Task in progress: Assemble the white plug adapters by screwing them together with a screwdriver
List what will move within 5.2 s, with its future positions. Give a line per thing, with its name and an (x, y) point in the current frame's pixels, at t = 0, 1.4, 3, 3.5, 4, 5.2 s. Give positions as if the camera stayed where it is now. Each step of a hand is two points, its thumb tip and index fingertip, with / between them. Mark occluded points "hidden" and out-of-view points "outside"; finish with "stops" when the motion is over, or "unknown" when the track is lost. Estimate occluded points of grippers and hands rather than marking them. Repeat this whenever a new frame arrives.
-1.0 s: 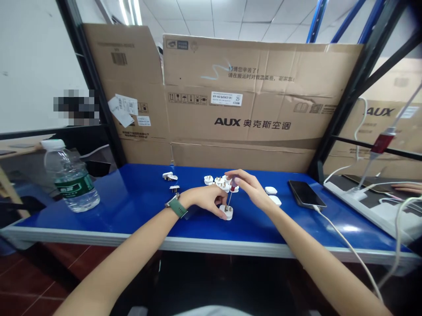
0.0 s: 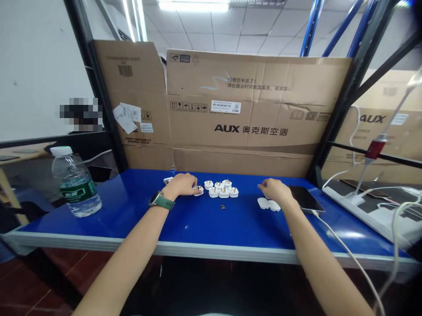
white pronged plug base: hidden (174, 183) (231, 187) (230, 186) (231, 185) (228, 180)
white plug cover: hidden (242, 188) (238, 186) (237, 184) hidden (233, 181)
left hand: (202, 192)/(194, 189) (179, 185)/(176, 183) (239, 193)/(239, 183) (238, 191)/(239, 182) (236, 189)/(239, 178) (237, 180)/(230, 182)
right hand: (261, 186)/(263, 189) (245, 195)/(239, 185) (238, 177)/(238, 187) (236, 184)/(235, 189) unknown

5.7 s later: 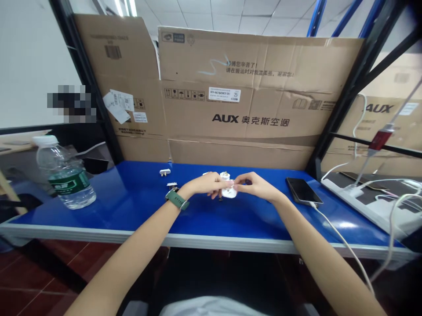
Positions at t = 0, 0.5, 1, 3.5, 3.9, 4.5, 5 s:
white pronged plug base: (229, 190) (229, 209) (229, 209) hidden (220, 203) stops
white plug cover: (229, 194) (229, 214) (229, 214) hidden (221, 208) stops
left hand: (234, 185)/(222, 198) (218, 193)/(217, 194) (209, 196)/(208, 195) unknown
right hand: (234, 188)/(233, 192) (231, 200)/(230, 203) (224, 198)/(217, 200) (224, 196)/(220, 196) (222, 201)/(218, 202) stops

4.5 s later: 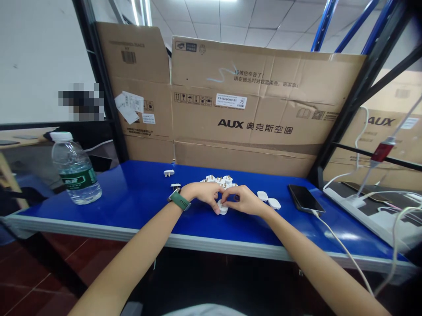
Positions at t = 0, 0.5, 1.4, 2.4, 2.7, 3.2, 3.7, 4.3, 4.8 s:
right hand: (225, 204)/(222, 205) (225, 205)/(222, 207) (225, 206)/(221, 207) (226, 203)/(221, 199) (225, 206)/(221, 205) (228, 205)/(222, 207) (227, 208)/(224, 208) (226, 208)/(224, 208) (234, 186)/(232, 186)

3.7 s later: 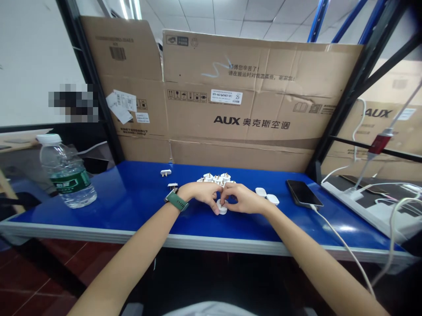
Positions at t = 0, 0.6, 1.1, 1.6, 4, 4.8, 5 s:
small red-handled screwdriver: hidden hidden (227, 187) (230, 197) hidden hidden hidden
white pronged plug base: (222, 206) (222, 206) (223, 205) (227, 209) (231, 189) stops
white plug cover: (222, 211) (222, 211) (224, 210) (227, 214) (231, 195) stops
left hand: (220, 216)/(221, 202) (220, 216)/(221, 202) (220, 218)/(223, 204) (223, 221)/(227, 207) (207, 171)/(211, 166) unknown
right hand: (225, 206)/(222, 206) (224, 206)/(222, 206) (231, 184)/(229, 184) (240, 176)/(244, 182) (245, 174)/(243, 173) (234, 193)/(229, 187) (229, 192)/(223, 189)

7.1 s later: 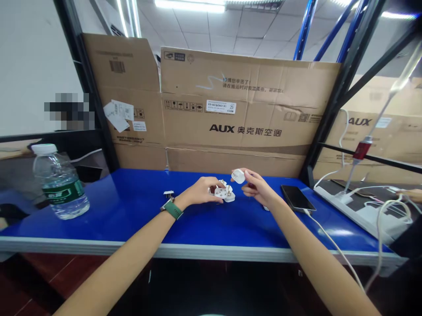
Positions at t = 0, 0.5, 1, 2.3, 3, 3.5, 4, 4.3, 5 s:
white pronged plug base: (220, 191) (219, 190) (218, 190) (223, 193) (219, 211) (220, 210) (216, 210) stops
white plug cover: (238, 176) (225, 190) (223, 191) (224, 198) (220, 215) stops
left hand: (223, 203)/(224, 190) (224, 206)/(223, 186) (224, 200)/(222, 185) (215, 180)/(210, 195) (216, 225)/(219, 206) (218, 217)/(220, 207) (212, 222)/(215, 206) (215, 222)/(216, 207) (214, 220)/(218, 206)
right hand: (243, 173)/(234, 174) (224, 198)/(223, 188) (225, 198)/(220, 190) (227, 195)/(224, 193) (223, 211)/(222, 206) (224, 199)/(224, 202) (221, 213)/(221, 207) (221, 214)/(216, 206) (221, 209)/(218, 205)

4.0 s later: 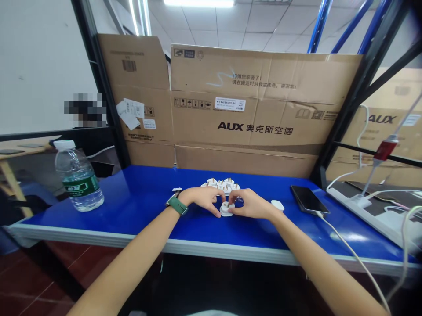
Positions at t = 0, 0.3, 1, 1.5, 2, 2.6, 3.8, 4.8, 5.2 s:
left hand: (220, 220)/(223, 204) (223, 220)/(224, 205) (222, 218)/(226, 205) (223, 218)/(227, 205) (223, 218)/(228, 203) (223, 218)/(226, 205) (226, 216)/(221, 206) (223, 217)/(229, 210) (223, 222)/(230, 208)
right hand: (230, 211)/(230, 206) (230, 213)/(225, 204) (230, 207)/(226, 204) (230, 209)/(225, 204) (230, 208)/(225, 203) (229, 213)/(223, 203) (228, 215)/(224, 207) (234, 202)/(231, 203) (235, 194)/(233, 194)

